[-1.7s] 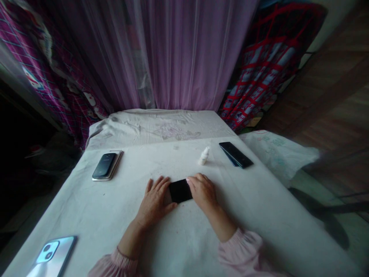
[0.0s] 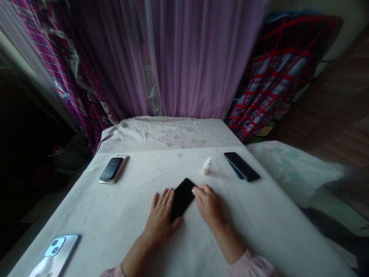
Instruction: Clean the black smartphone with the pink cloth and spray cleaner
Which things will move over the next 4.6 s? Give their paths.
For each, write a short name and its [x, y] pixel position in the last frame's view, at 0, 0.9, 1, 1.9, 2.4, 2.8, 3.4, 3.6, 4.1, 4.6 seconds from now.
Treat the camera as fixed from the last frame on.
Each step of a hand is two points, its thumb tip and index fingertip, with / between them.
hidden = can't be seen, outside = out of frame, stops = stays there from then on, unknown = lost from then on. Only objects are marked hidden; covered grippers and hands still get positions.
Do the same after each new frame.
pink cloth: [194, 190] [200, 198] [196, 200] [193, 193] [190, 185] [196, 199] [198, 203] [197, 201] [176, 187] [174, 185]
left hand: [178, 216]/[176, 191] [174, 210]/[175, 189] [182, 207]/[176, 188] [181, 205]/[178, 189] [181, 205]/[179, 189] [181, 204]/[179, 188] [174, 207]/[174, 188] [173, 204]/[167, 187] [180, 208]/[169, 186] [181, 208]/[167, 185]
right hand: [195, 191]/[191, 192] [203, 197]/[197, 196] [200, 199]/[194, 198] [195, 192]/[190, 194] [191, 183]/[188, 186] [197, 197]/[192, 198] [199, 201]/[195, 203] [199, 200]/[195, 202] [176, 186]/[173, 188] [175, 185]/[171, 186]

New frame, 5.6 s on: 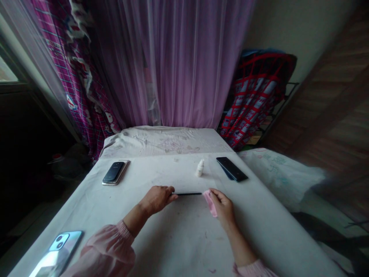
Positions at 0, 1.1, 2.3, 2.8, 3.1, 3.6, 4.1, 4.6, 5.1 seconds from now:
black smartphone: [187, 194] [175, 208] [182, 198] [179, 202] [181, 198] stops
pink cloth: [210, 202] [179, 189] [171, 199] [180, 196] [176, 203] [171, 198] [172, 212] [196, 199] [192, 185]
left hand: [177, 195]/[174, 196] [177, 224]/[168, 201] [171, 214]/[166, 198] [168, 216]/[166, 198] [170, 215]/[166, 198] [167, 215]/[167, 198] [164, 214]/[169, 197] [169, 214]/[175, 201] [175, 214]/[174, 201]
right hand: [211, 191]/[208, 190] [181, 189]/[175, 189] [174, 199]/[167, 200] [181, 197]/[176, 197] [178, 205]/[172, 206] [174, 198]/[168, 199] [175, 216]/[169, 218] [198, 201]/[192, 201] [193, 184]/[188, 184]

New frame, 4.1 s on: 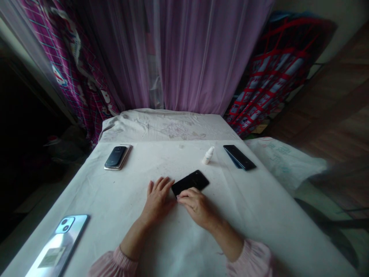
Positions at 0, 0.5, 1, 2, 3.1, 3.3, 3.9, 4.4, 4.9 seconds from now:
pink cloth: [179, 198] [203, 186] [198, 172] [192, 183] [183, 179] [186, 180] [192, 185] [206, 174] [183, 183]
left hand: [170, 198]/[174, 182] [176, 199]/[181, 187] [180, 199]/[180, 187] [180, 200]/[175, 179] [180, 200]/[176, 178] [180, 200]/[176, 178] [181, 200]/[177, 182] [188, 199]/[180, 187] [180, 192]/[181, 187]
right hand: [182, 201]/[175, 204] [205, 188]/[198, 187] [199, 171]/[194, 171] [194, 184]/[187, 183] [186, 179]/[179, 179] [188, 181]/[182, 181] [194, 187]/[187, 186] [209, 174]/[203, 171] [188, 187]/[179, 184]

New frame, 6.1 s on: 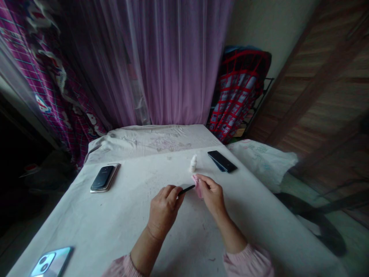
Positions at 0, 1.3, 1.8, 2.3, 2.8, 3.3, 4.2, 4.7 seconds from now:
black smartphone: [183, 191] [188, 185] [184, 190] [179, 196] [173, 199] [175, 198] [177, 195] [172, 193]
pink cloth: [198, 186] [194, 184] [196, 181] [190, 180] [181, 184] [183, 185] [173, 192] [184, 183]
left hand: [183, 193]/[182, 191] [185, 190]/[187, 184] [177, 197]/[179, 192] [173, 204]/[176, 199] [164, 209]/[167, 205] [166, 208]/[169, 203] [166, 208]/[171, 204] [162, 198]/[165, 194]
right hand: [199, 179]/[194, 176] [198, 179]/[189, 176] [200, 177]/[195, 174] [195, 181]/[187, 179] [186, 189]/[176, 186] [186, 190]/[177, 186] [177, 198]/[167, 194] [189, 186]/[181, 182]

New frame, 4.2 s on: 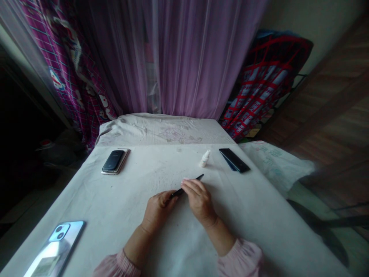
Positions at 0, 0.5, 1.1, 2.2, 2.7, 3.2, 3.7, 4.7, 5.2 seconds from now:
black smartphone: [186, 187] [183, 185] [195, 181] [195, 178] [196, 187] [183, 195] [185, 192] [190, 190] [188, 192]
pink cloth: [184, 183] [196, 176] [206, 167] [213, 169] [202, 178] [200, 181] [182, 186] [175, 187] [201, 179]
left hand: [174, 197]/[179, 195] [173, 188]/[176, 185] [191, 178]/[192, 175] [189, 180]/[191, 177] [192, 187]/[192, 187] [173, 200]/[176, 196] [173, 200]/[177, 197] [173, 200]/[176, 203] [172, 199]/[174, 204]
right hand: [187, 190]/[178, 185] [201, 180]/[193, 175] [212, 172]/[202, 164] [218, 174]/[207, 167] [207, 181]/[197, 176] [206, 187]/[196, 180] [184, 196]/[175, 191] [176, 200]/[168, 192] [203, 187]/[194, 181]

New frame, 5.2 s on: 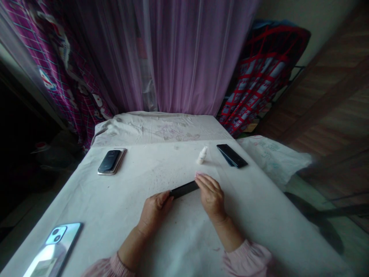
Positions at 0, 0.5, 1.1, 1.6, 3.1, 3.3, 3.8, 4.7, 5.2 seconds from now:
black smartphone: [186, 189] [186, 187] [188, 184] [185, 186] [180, 190] [180, 191] [178, 191] [180, 187] [179, 187]
pink cloth: [198, 176] [190, 178] [177, 182] [182, 180] [191, 175] [178, 182] [185, 175] [192, 189] [189, 171]
left hand: [170, 197]/[172, 202] [170, 197]/[172, 201] [171, 196]/[174, 198] [170, 196]/[172, 199] [173, 205]/[167, 188] [171, 205]/[168, 188] stops
right hand: [200, 184]/[191, 178] [193, 188]/[185, 181] [180, 193]/[172, 186] [186, 190]/[178, 182] [192, 175]/[186, 175] [179, 184]/[174, 184] [187, 176]/[181, 177] [195, 190]/[188, 191] [191, 171]/[186, 171]

